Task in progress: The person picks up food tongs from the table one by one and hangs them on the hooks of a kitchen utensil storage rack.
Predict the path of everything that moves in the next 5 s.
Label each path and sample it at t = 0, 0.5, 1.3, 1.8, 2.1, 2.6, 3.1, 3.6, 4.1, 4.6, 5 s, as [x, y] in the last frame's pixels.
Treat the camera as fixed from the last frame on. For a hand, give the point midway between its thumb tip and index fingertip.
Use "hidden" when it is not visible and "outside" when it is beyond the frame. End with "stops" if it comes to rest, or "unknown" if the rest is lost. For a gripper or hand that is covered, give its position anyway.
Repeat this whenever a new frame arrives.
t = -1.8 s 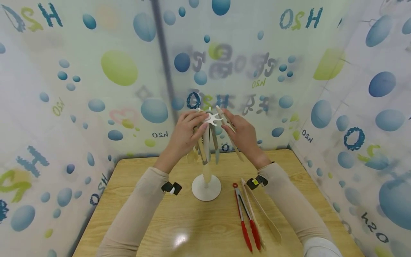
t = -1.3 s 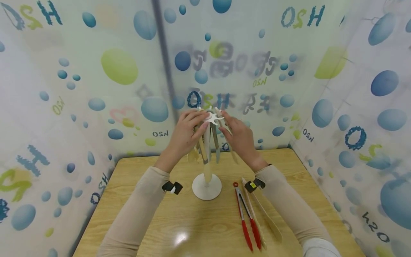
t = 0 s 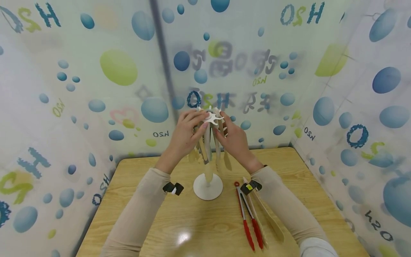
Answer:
long cream plastic tongs: [261, 210] [261, 210] [261, 210] [261, 210] [261, 210] [258, 212] [257, 211] [257, 211] [260, 205] [262, 195] [259, 181]
right hand: [214, 121] [213, 121] [222, 129] [238, 156] [247, 180] [248, 191] [244, 189] [244, 189] [248, 179] [251, 167] [247, 154]

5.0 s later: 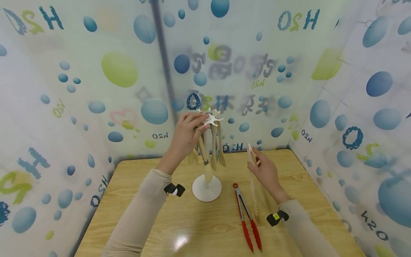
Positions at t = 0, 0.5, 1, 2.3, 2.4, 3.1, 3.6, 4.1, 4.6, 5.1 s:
long cream plastic tongs: [258, 181] [247, 157] [237, 144] [229, 142] stops
right hand: [246, 155] [236, 136] [227, 124] [216, 124] [216, 124] [216, 124] [225, 132] [238, 159] [235, 194] [233, 195]

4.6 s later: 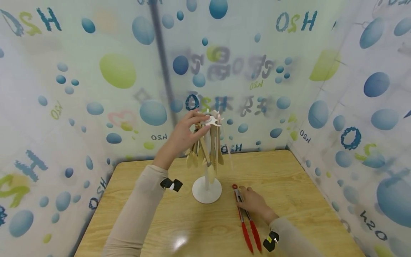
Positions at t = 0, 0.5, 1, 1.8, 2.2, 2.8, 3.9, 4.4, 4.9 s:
red and steel tongs: [245, 218] [245, 218] [246, 217] [254, 183] [251, 166] [238, 157] [224, 155] [221, 153] [220, 151]
right hand: [235, 195] [232, 196] [235, 194] [249, 160] [244, 145] [226, 140] [216, 141] stops

